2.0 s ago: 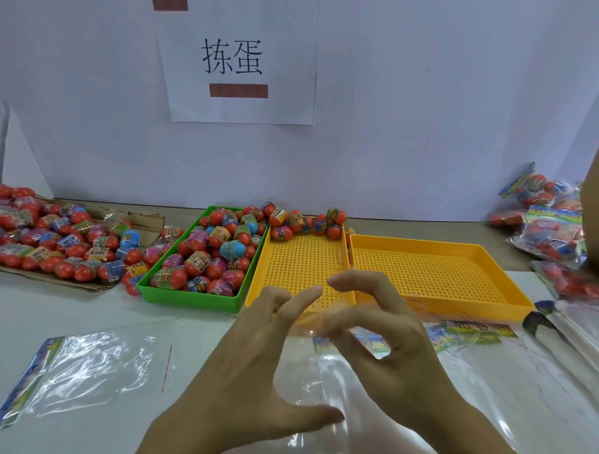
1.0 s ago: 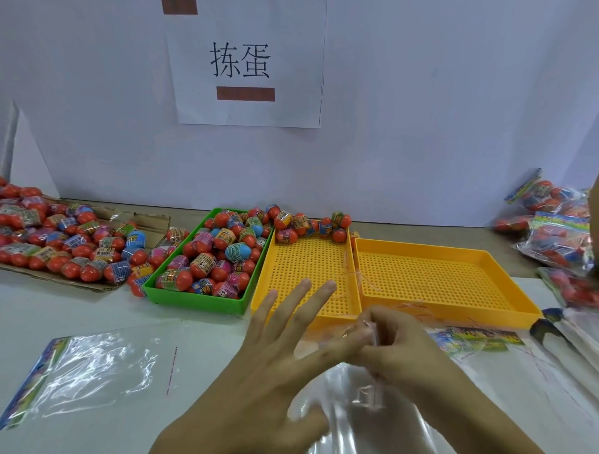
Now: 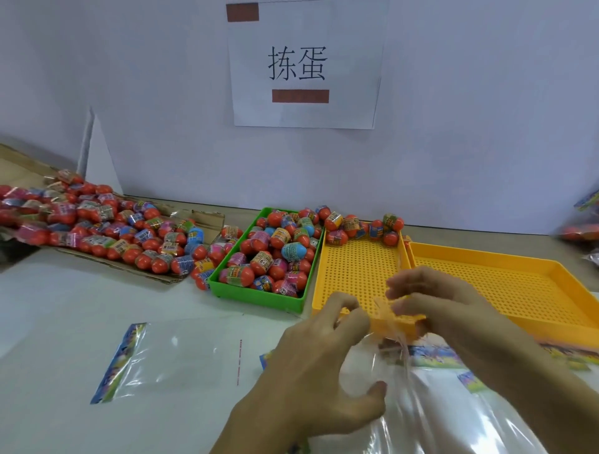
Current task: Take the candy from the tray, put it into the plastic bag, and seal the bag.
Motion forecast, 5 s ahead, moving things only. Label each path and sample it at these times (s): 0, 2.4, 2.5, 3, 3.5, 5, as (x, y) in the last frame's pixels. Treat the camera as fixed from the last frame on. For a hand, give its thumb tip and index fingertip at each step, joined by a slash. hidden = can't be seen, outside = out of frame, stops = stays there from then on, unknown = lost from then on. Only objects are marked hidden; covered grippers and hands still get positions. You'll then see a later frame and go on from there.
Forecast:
clear plastic bag with colorful header: (360, 370) (282, 319) (281, 318) (285, 314) (285, 321) (273, 328)
left hand: (396, 392)/(371, 350) (310, 312)/(284, 287) (312, 314)/(286, 285) (319, 321)/(301, 291) (321, 327)/(305, 293) (307, 315)/(289, 289)
right hand: (387, 310)/(382, 293) (294, 271)/(301, 280) (290, 274)/(298, 277) (310, 260)/(299, 240) (306, 249)/(296, 267) (309, 250)/(311, 241)

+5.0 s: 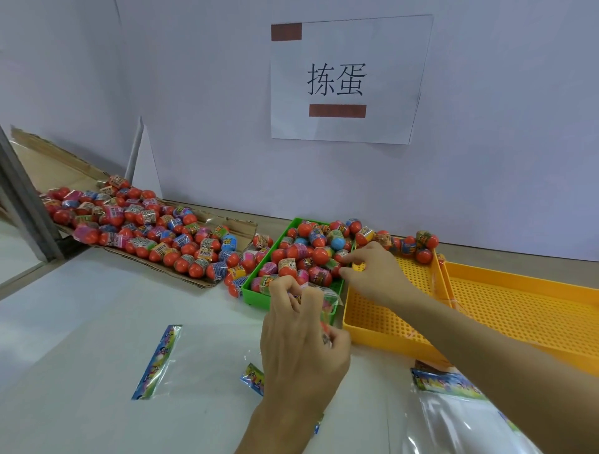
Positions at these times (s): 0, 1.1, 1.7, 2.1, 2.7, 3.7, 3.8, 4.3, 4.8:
clear plastic bag with colorful header: (304, 342) (325, 351) (325, 357) (344, 382) (366, 406) (369, 403) (369, 403) (360, 405) (358, 401)
red candy egg with pink wrapper: hidden hidden hidden hidden (381, 400) (386, 412) (380, 411) (379, 418) (376, 389)
red candy egg with green barcode wrapper: hidden (353, 299) (354, 329) (392, 351) (462, 370) (401, 380) (391, 381) (390, 383) (399, 364)
left hand: (337, 331)/(322, 304) (365, 329)/(342, 306) (370, 336)/(348, 310) (405, 386)/(394, 345) outside/(415, 354) (421, 439)/(408, 390) (420, 435)/(407, 388) (405, 374)/(382, 364) (366, 335)/(364, 346)
right hand: (339, 264)/(340, 255) (351, 316)/(343, 288) (348, 337)/(344, 310) (388, 368)/(393, 337) (461, 382)/(466, 362) (403, 394)/(419, 395) (403, 392)/(402, 393) (450, 365)/(432, 376) (438, 374)/(429, 381)

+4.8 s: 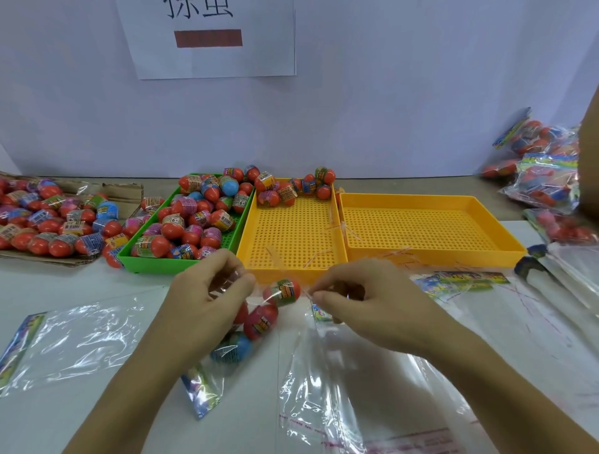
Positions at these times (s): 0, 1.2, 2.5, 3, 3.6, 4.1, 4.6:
clear plastic bag with colorful header: (241, 337) (280, 307) (289, 307) (285, 317) (265, 335) (279, 364) (284, 374)
blue candy egg: (231, 348) (298, 327) (311, 330) (309, 340) (283, 365) (295, 410) (298, 415)
red candy egg with pink wrapper: (260, 321) (292, 295) (307, 294) (303, 299) (286, 323) (309, 369) (314, 377)
red candy egg with green wrapper: (238, 312) (266, 316) (281, 323) (273, 336) (251, 357) (264, 393) (268, 399)
red candy egg with green barcode wrapper: (282, 293) (269, 261) (275, 288) (265, 296) (250, 314) (279, 351) (287, 358)
thin clear adhesive backing strip: hidden hidden (297, 224) (289, 224) (287, 250) (302, 275) (316, 284)
left hand: (251, 274)/(247, 284) (282, 285)/(280, 249) (294, 282)/(288, 272) (279, 266)/(278, 260) (256, 255)/(271, 246) (299, 284)/(321, 276) (311, 292)/(328, 299)
right hand: (316, 293)/(308, 301) (305, 262)/(311, 246) (302, 267)/(301, 277) (304, 260)/(298, 281) (318, 253)/(350, 243) (304, 275)/(309, 266) (326, 275)/(331, 288)

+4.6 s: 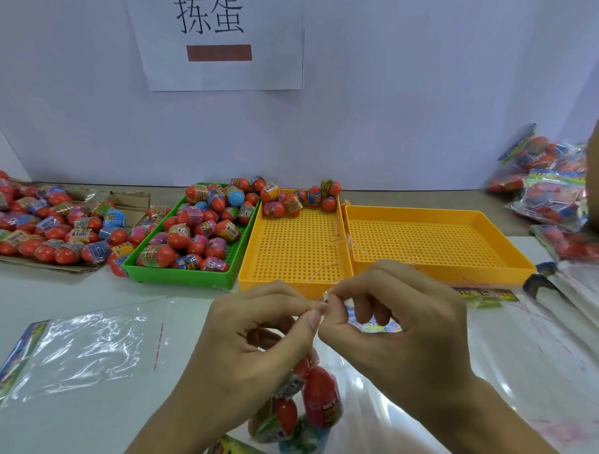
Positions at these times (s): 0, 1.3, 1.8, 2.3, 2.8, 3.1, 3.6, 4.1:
clear plastic bag with colorful header: (290, 393) (258, 322) (260, 326) stops
blue candy egg: (304, 438) (279, 340) (280, 343) (280, 347) stops
red candy egg with pink wrapper: (321, 397) (268, 303) (270, 305) (274, 309) stops
red candy egg with green wrapper: (273, 419) (245, 347) (247, 349) (250, 352) stops
red candy egg with green barcode wrapper: (293, 376) (228, 308) (233, 311) (238, 313) stops
thin clear adhesive backing strip: (324, 300) (346, 266) (358, 258) (371, 256) (365, 276) (362, 279) (371, 252) hidden
left hand: (318, 309)/(336, 316) (208, 248)/(228, 245) (213, 248)/(234, 246) (222, 254)/(244, 249) (226, 255)/(248, 250) (232, 255)/(251, 253) (225, 255)/(248, 252) (225, 255)/(247, 250)
right hand: (333, 291)/(338, 305) (354, 253)/(356, 276) (363, 257)/(378, 274) (390, 265)/(370, 253) (377, 278)/(361, 269) (366, 275)/(383, 281) (392, 259)/(374, 257) (377, 260)/(370, 247)

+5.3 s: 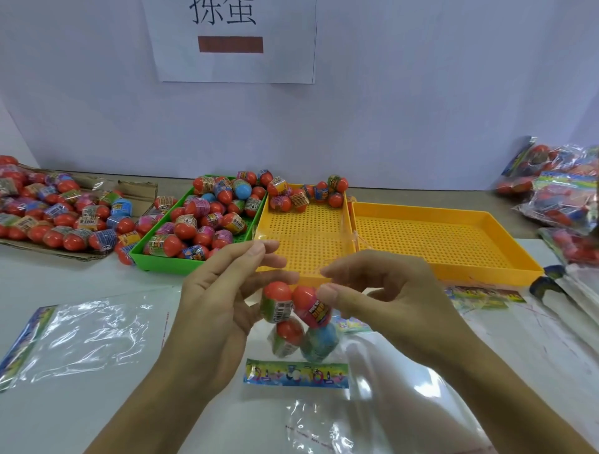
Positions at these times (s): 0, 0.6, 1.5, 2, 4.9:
clear plastic bag with colorful header: (299, 318) (328, 312) (311, 319) (306, 326) (334, 335)
blue candy egg: (319, 343) (355, 329) (335, 336) (334, 346) (349, 344)
red candy egg with pink wrapper: (312, 307) (336, 292) (322, 297) (324, 306) (333, 304)
red candy egg with green wrapper: (286, 337) (319, 333) (300, 335) (299, 342) (310, 344)
red candy egg with green barcode wrapper: (277, 301) (301, 296) (288, 297) (289, 301) (291, 297)
left hand: (261, 256)/(281, 251) (302, 277)/(307, 251) (305, 292)/(299, 270) (294, 287)/(298, 275) (310, 297)/(303, 282)
right hand: (319, 294)/(321, 277) (355, 261)/(362, 273) (345, 262)/(324, 260) (328, 281)/(315, 270) (354, 253)/(341, 246)

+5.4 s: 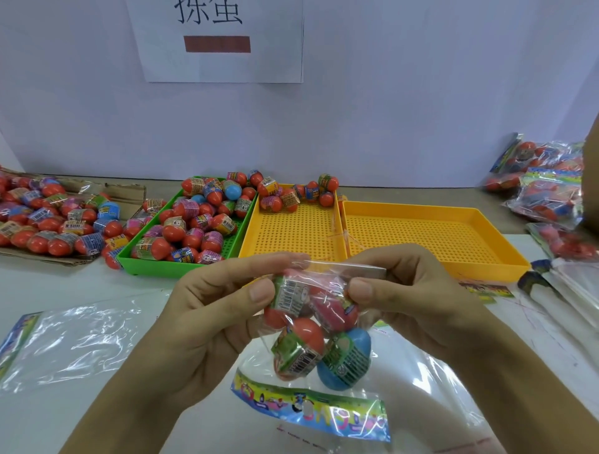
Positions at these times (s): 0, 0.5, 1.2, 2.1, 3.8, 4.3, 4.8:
clear plastic bag with colorful header: hidden (265, 291) hidden (532, 149) stops
blue candy egg: (344, 359) (324, 316) hidden hidden hidden hidden hidden
red candy egg with pink wrapper: (333, 305) (313, 275) hidden hidden hidden hidden hidden
red candy egg with green wrapper: (299, 348) (288, 308) hidden hidden hidden hidden hidden
red candy egg with green barcode wrapper: (285, 300) (276, 274) hidden hidden hidden hidden hidden
empty clear plastic bag with colorful header: hidden hidden hidden (319, 271) hidden (298, 358) (231, 373)
right hand: (355, 289)/(324, 277) (328, 296)/(313, 251) (519, 152)/(520, 128) (412, 211)/(347, 237) unknown

